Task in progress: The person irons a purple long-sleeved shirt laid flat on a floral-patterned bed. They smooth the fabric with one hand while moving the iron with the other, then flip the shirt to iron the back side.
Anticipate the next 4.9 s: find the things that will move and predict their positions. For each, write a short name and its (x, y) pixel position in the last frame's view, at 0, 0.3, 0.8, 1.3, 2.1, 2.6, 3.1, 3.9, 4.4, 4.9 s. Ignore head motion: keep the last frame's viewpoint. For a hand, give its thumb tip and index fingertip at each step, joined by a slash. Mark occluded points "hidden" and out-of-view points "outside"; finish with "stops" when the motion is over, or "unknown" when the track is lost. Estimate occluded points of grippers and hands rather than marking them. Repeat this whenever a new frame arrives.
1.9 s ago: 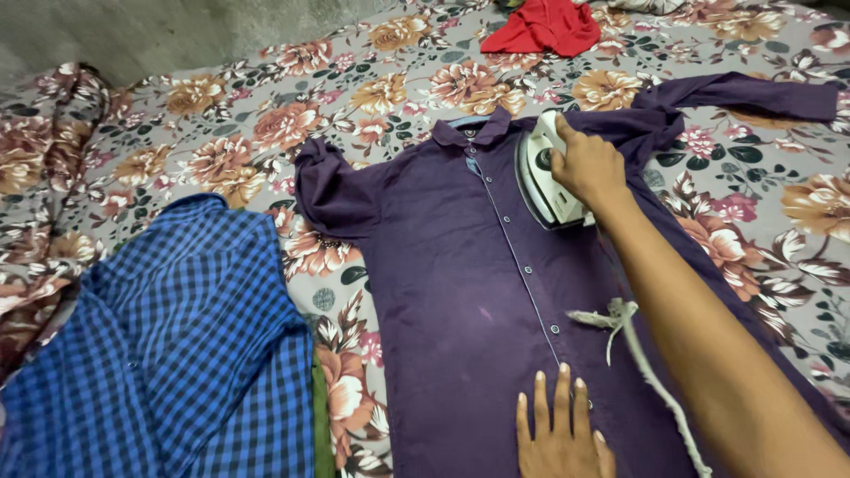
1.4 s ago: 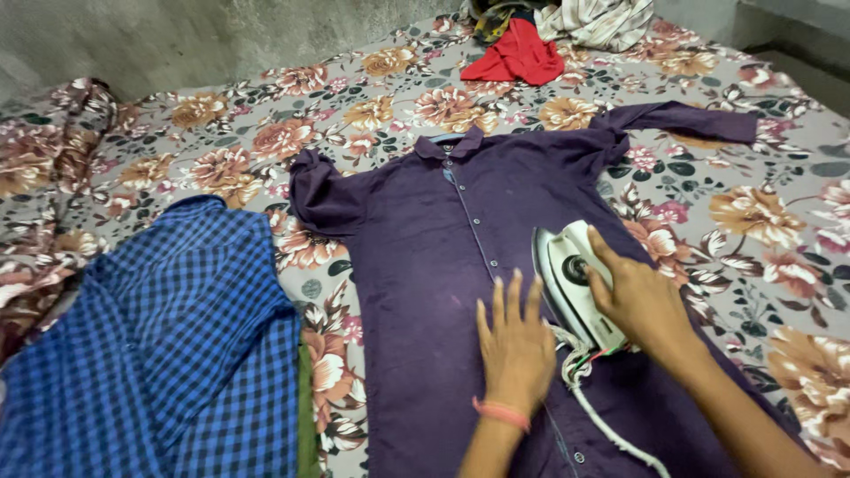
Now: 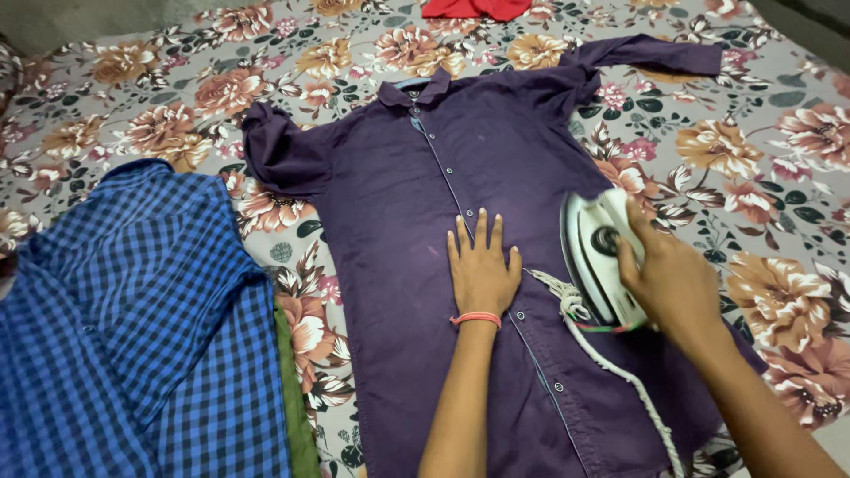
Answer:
white clothes iron: (604, 260) (577, 184) (616, 247) (695, 355) (690, 352) (662, 275) (659, 256) (664, 255) (666, 310) (666, 355)
left hand: (514, 249)/(495, 214) (510, 246)/(492, 212) (509, 251)/(497, 217) (605, 302)/(583, 257) (593, 303)/(582, 266) (590, 302)/(571, 259) (592, 306)/(571, 263) (593, 304)/(575, 262) (653, 399)/(581, 301) (614, 410)/(561, 334)
right hand: (621, 246)/(632, 202) (589, 167)/(600, 129) (630, 235)/(639, 193) (716, 347)/(728, 288) (715, 352)/(726, 291) (679, 264)/(684, 221) (670, 241)/(678, 196) (679, 242)/(692, 201) (683, 306)/(688, 253) (683, 350)/(687, 293)

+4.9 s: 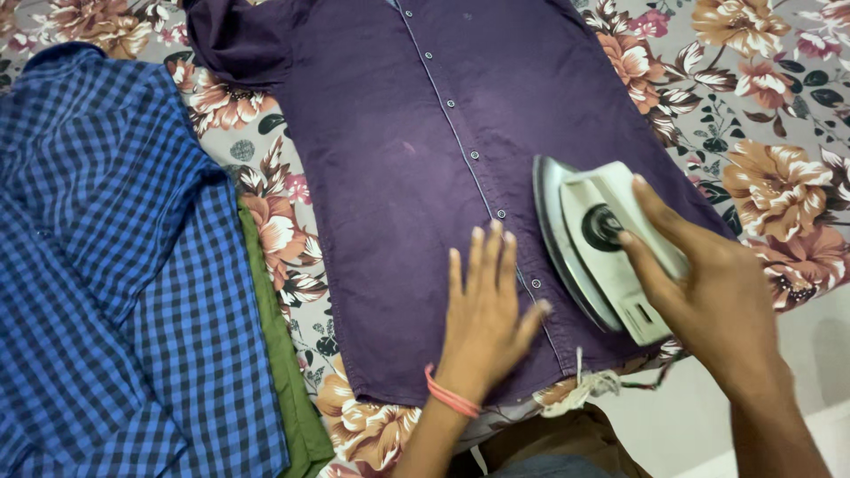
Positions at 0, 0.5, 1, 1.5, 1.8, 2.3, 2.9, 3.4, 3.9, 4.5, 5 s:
white clothes iron: (607, 248) (580, 268) (554, 210) (560, 239) (539, 177) (572, 244) (543, 134) (591, 238) (588, 149) (625, 219) (634, 179)
left hand: (552, 306)/(504, 233) (505, 270)/(475, 220) (506, 275)/(477, 224) (501, 273)/(470, 224) (503, 276)/(473, 227) (509, 217)/(497, 171) (506, 223)/(494, 176) (504, 217)/(491, 171) stops
right hand: (625, 242)/(638, 180) (603, 265)/(610, 206) (572, 203)/(577, 145) (582, 238)/(589, 178) (554, 162)/(562, 108) (590, 243)/(603, 183) (554, 113)/(567, 61) (612, 236)/(626, 179) (603, 135)/(623, 79) (644, 215)/(670, 161) (652, 164)/(681, 111)

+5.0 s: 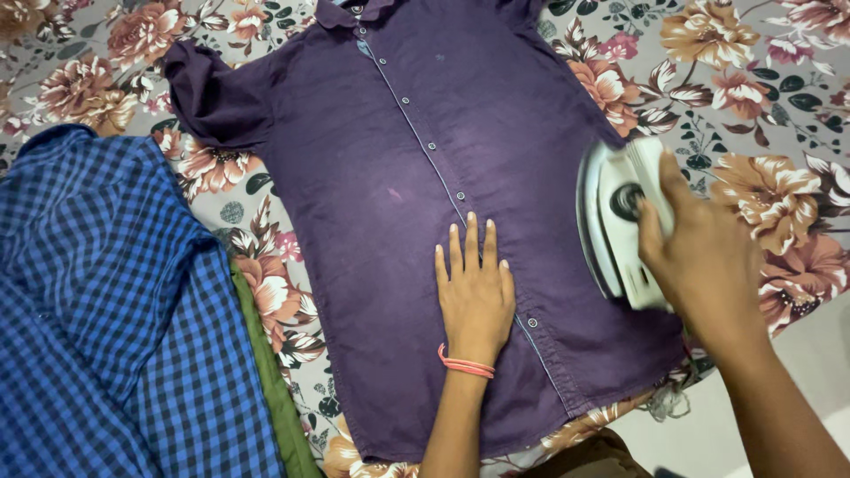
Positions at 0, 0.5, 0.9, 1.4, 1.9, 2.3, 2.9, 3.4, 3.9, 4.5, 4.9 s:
white clothes iron: (628, 223) (633, 231) (643, 247) (639, 238) (651, 273) (595, 345) (453, 386) (382, 318) (345, 358) (376, 423) (326, 403)
left hand: (505, 263)/(487, 221) (501, 261)/(483, 218) (503, 265)/(486, 223) (501, 264)/(484, 223) (512, 321)/(490, 275) (407, 372)/(382, 336) (332, 389)/(302, 371) (321, 392)/(298, 373) (314, 398)/(296, 382) (306, 409)/(289, 396) (295, 419)/(294, 410)
right hand: (644, 209)/(666, 155) (648, 218)/(674, 167) (662, 234)/(683, 179) (658, 222)/(682, 172) (669, 258)/(692, 209) (617, 337)/(634, 270) (465, 388)/(462, 323) (387, 306)/(374, 251) (359, 343)/(333, 291) (399, 425)/(359, 363) (342, 392)/(299, 343)

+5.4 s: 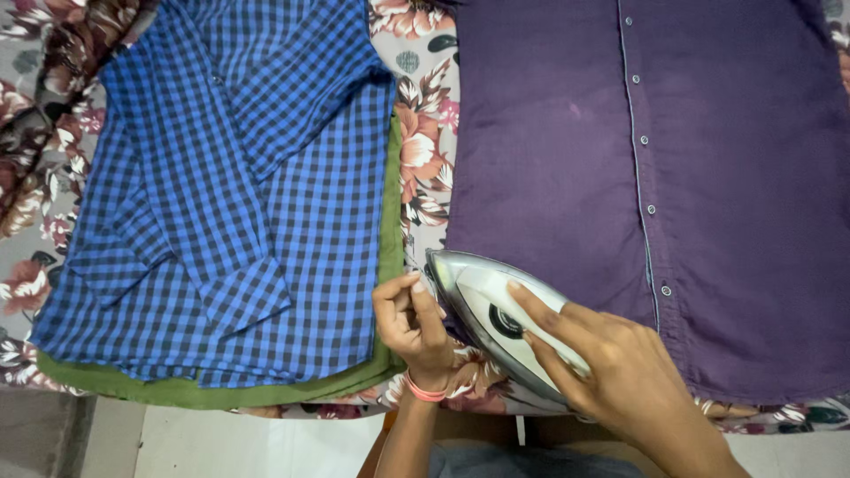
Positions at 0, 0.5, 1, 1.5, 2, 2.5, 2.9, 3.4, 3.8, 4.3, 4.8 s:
white clothes iron: (507, 325) (523, 358) (619, 234) (613, 211) (613, 245) (600, 60) (595, 108) (604, 3) outside (571, 43) outside
left hand: (417, 285)/(414, 276) (411, 276)/(407, 266) (542, 202)/(544, 157) (543, 206)/(539, 159) (545, 211)/(540, 165) (541, 202)/(536, 154) (542, 195)/(533, 151) (562, 132)/(553, 85) (561, 136)/(547, 88) (544, 130)/(525, 84) (540, 126)/(515, 80)
right hand: (531, 340)/(509, 274) (546, 367)/(526, 304) (637, 222)/(665, 159) (628, 212)/(660, 154) (628, 248)/(659, 181) (611, 33)/outside (604, 87)/(638, 24) outside outside (580, 10)/outside outside

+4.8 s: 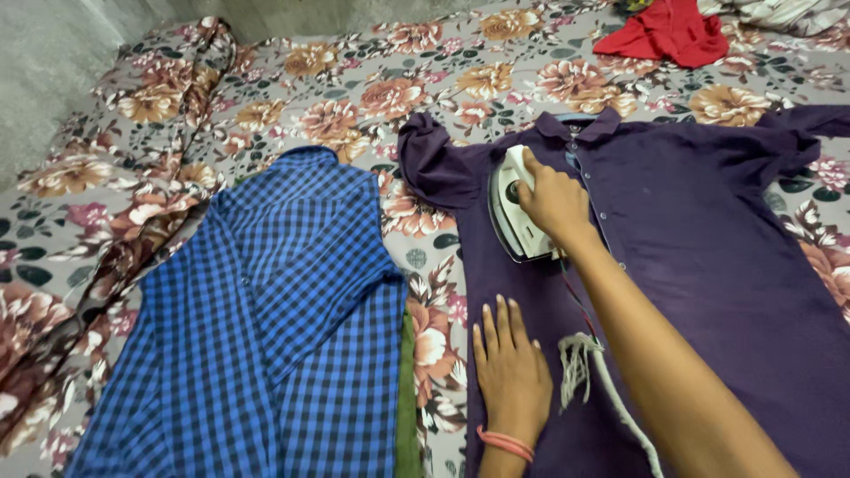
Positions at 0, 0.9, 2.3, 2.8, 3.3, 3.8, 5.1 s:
white clothes iron: (519, 206) (480, 258) (506, 474) outside outside outside (650, 432)
left hand: (532, 341)/(505, 301) (476, 343)/(456, 338) (464, 405)/(453, 406) (472, 458)/(452, 443) outside/(451, 464) (563, 433)/(552, 382) (571, 431)/(559, 381)
right hand: (520, 186)/(527, 150) (485, 235)/(489, 195) (517, 446)/(525, 380) (518, 445)/(523, 382) outside/(588, 471) outside/(672, 432) (658, 423)/(682, 367)

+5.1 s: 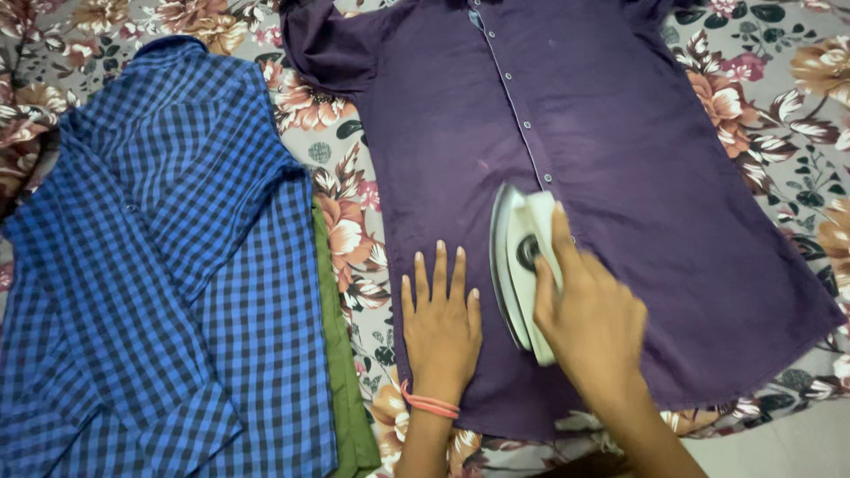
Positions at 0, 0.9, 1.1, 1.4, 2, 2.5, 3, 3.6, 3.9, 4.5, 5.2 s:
white clothes iron: (529, 271) (545, 312) (610, 396) (738, 344) (673, 249) (732, 354) (834, 285) outside outside stops
purple long-sleeved shirt: (542, 162) (542, 162) (542, 162) (542, 162) (542, 162) (542, 162) (542, 162) (542, 162) (542, 162) (542, 165) (493, 199)
left hand: (475, 291)/(459, 249) (475, 296)/(458, 253) (478, 301)/(462, 257) (560, 272)/(544, 224) (580, 275)/(566, 227) (582, 283)/(569, 237) (587, 277)/(569, 232) (584, 274)/(568, 229) (589, 279)/(575, 233) (584, 285)/(569, 240) (515, 227)/(483, 210)
right hand: (542, 263)/(561, 206) (535, 284)/(554, 221) (590, 326)/(604, 253) (719, 301)/(744, 225) (674, 247)/(685, 184) (707, 320)/(715, 248) (821, 264)/outside (824, 217)/(840, 168) (769, 227)/(792, 200) (715, 211)/(742, 204) (515, 300)/(514, 273)

